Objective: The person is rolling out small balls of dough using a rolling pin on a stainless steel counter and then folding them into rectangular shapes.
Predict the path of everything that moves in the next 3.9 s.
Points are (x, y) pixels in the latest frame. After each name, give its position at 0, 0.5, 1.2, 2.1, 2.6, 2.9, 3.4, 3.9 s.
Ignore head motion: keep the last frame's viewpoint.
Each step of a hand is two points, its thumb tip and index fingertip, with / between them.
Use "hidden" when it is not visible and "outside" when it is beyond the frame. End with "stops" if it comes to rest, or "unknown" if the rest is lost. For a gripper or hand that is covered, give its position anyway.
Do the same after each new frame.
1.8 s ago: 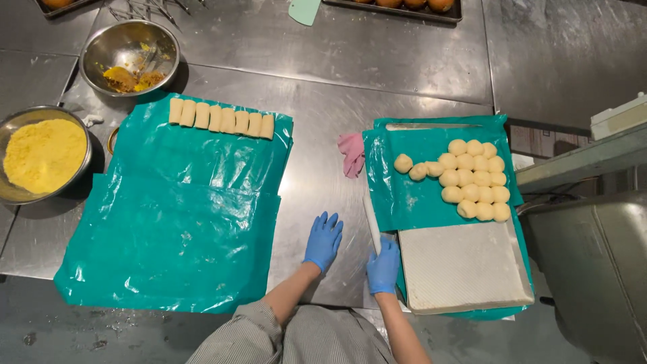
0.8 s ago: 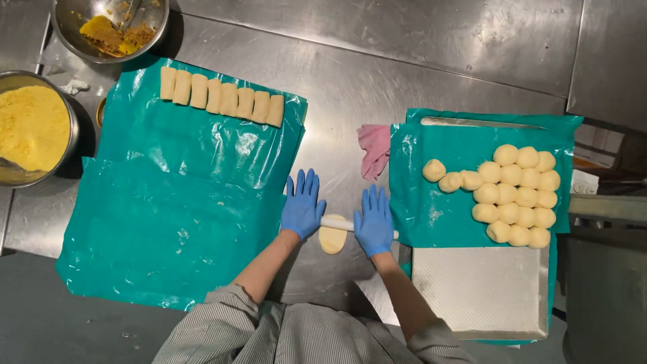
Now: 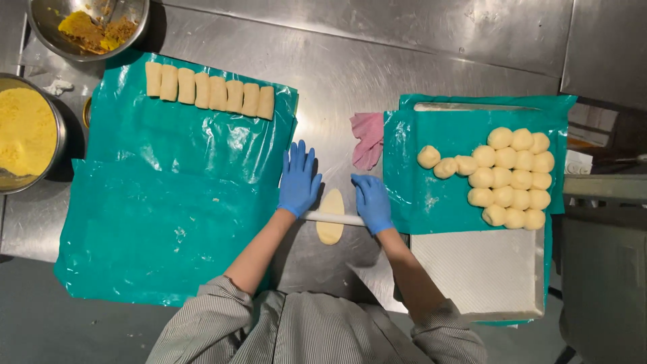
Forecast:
white rolling pin: (338, 218) (333, 251) (387, 229) (394, 248) stops
piece of pale dough: (331, 216) (333, 229) (336, 246) (337, 261) (336, 257) (335, 254) (334, 250) (337, 241)
left hand: (321, 179)/(312, 153) (318, 251)/(306, 225) (352, 222)/(345, 197) (348, 243)/(343, 217) (333, 291)/(324, 250) (336, 285)/(323, 246) (334, 272)/(323, 239) (335, 239)/(327, 213)
right hand: (357, 189)/(354, 176) (344, 258)/(358, 233) (384, 274)/(397, 262) (365, 276)/(369, 259) (338, 285)/(349, 256) (336, 278)/(349, 250) (334, 271)/(348, 244) (340, 239)/(356, 216)

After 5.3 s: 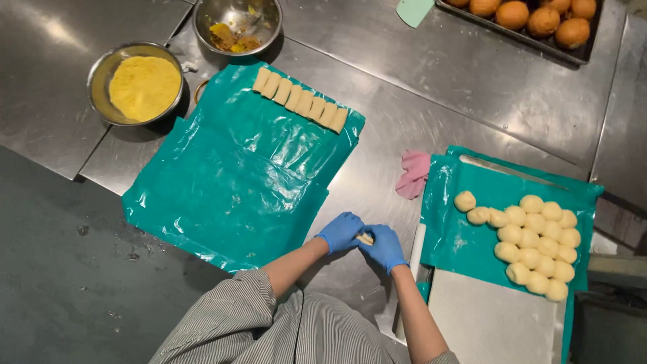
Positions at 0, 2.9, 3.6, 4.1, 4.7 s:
piece of pale dough: (364, 239) (262, 86) (254, 75) (251, 64) (251, 64)
piece of pale dough: (531, 204) (531, 204) (531, 204) (531, 204) (556, 202)
left hand: (360, 245)/(361, 234) (264, 83)/(260, 78) (252, 69)/(248, 63) (292, 110)/(290, 96) (346, 242)/(346, 236)
right hand: (359, 243)/(367, 227) (339, 237)/(360, 227) (335, 217)/(355, 206) (334, 211)/(353, 200) (538, 200)/(562, 185)

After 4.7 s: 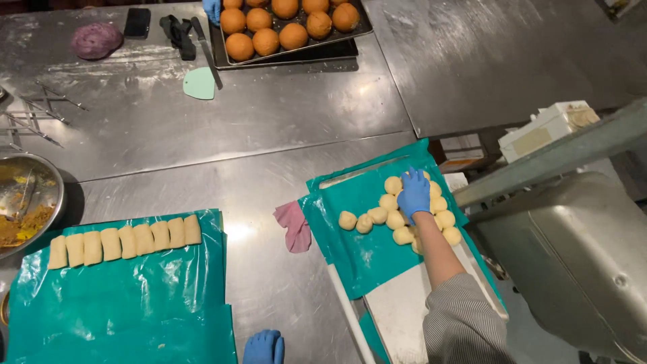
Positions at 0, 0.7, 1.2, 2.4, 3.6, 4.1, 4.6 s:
white rolling pin: (352, 318) (352, 318) (352, 318) (300, 335) (287, 317) outside outside
piece of pale dough: (409, 179) (330, 266) (288, 340) (286, 333) (280, 324) (287, 337) (289, 346)
left hand: (281, 338)/(278, 331) (282, 325)/(277, 318) (278, 338)/(274, 330) (269, 353)/(266, 331) (260, 285)/(242, 263) outside/(262, 345) outside
right hand: (395, 192)/(402, 171) (332, 279)/(327, 247) (293, 352)/(293, 330) (306, 345)/(307, 328) (296, 282)/(290, 269) (309, 363)/(313, 335) outside/(313, 360)

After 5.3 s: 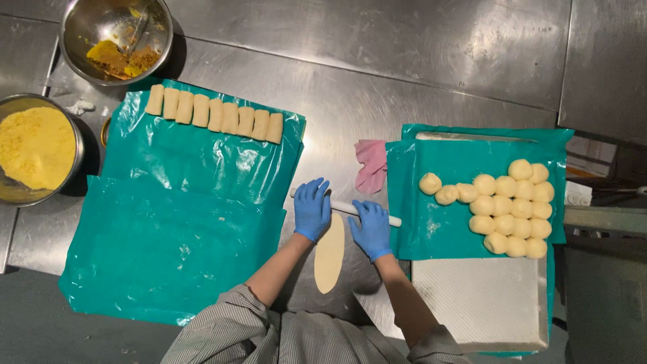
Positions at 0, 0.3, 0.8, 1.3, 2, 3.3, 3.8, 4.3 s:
white rolling pin: (345, 207) (354, 220) (391, 245) stops
piece of pale dough: (330, 250) (326, 251) (328, 263) (333, 262) (330, 257) (329, 261) (331, 253) (332, 249)
left hand: (328, 198)/(327, 182) (344, 229)/(339, 201) (342, 240)/(337, 214) (352, 241)/(348, 214) (340, 314)/(343, 282) (331, 275)/(323, 236) (327, 258)/(325, 228) (328, 255)/(327, 228)
right hand: (346, 218)/(352, 202) (354, 247)/(361, 234) (378, 283)/(397, 267) (362, 283)/(369, 265) (362, 282)/(367, 266) (332, 274)/(345, 245) (336, 261)/(343, 233) (335, 258)/(341, 238)

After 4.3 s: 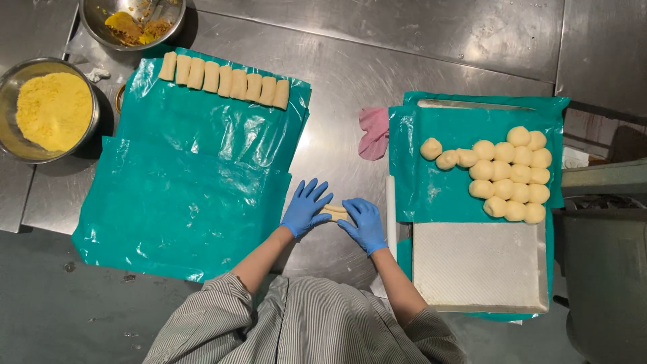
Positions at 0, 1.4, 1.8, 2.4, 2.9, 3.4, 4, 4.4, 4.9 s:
piece of pale dough: (336, 213) (323, 196) (301, 157) (284, 119) (274, 116) (268, 98) stops
piece of pale dough: (519, 136) (519, 136) (519, 136) (519, 136) (519, 136) (519, 136) (504, 115) (539, 103) (330, 194)
left hand: (331, 218)/(332, 194) (319, 197)/(325, 195) (293, 150)/(295, 148) (276, 106)/(271, 103) (271, 105)/(266, 103) (292, 96)/(279, 80) (336, 166)/(335, 163) (334, 168)/(333, 163) (319, 194)/(319, 187)
right hand: (338, 222)/(345, 203) (332, 203)/(339, 185) (303, 156)/(306, 141) (282, 111)/(291, 98) (277, 109)/(282, 98) (367, 110)/(373, 95) (506, 113)/(496, 89) (542, 85)/(556, 73) (328, 199)/(334, 180)

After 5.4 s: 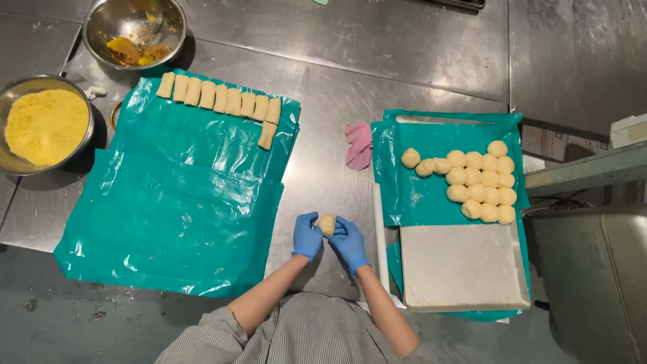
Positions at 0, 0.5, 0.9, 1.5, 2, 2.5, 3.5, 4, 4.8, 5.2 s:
white rolling pin: (381, 240) (363, 221) (334, 209) (335, 195) (333, 213) (332, 239) (386, 225) stops
piece of pale dough: (326, 224) (332, 221) (327, 211) (327, 202) (328, 210) (330, 215) (332, 220) (326, 227) (328, 223) (330, 221)
left hand: (318, 223)/(318, 212) (336, 211)/(328, 188) (315, 203)/(314, 181) (322, 179)/(315, 154) (320, 186)/(308, 162) (317, 238)/(308, 212) (342, 224)/(336, 202) (340, 237)/(337, 209) (334, 277)/(340, 249) (325, 277)/(331, 249)
right hand: (328, 236)/(337, 219) (366, 233)/(375, 223) (344, 203)/(351, 185) (338, 201)/(337, 190) (345, 190)/(353, 167) (342, 245)/(354, 223) (360, 240)/(373, 222) (357, 238)/(370, 221) stops

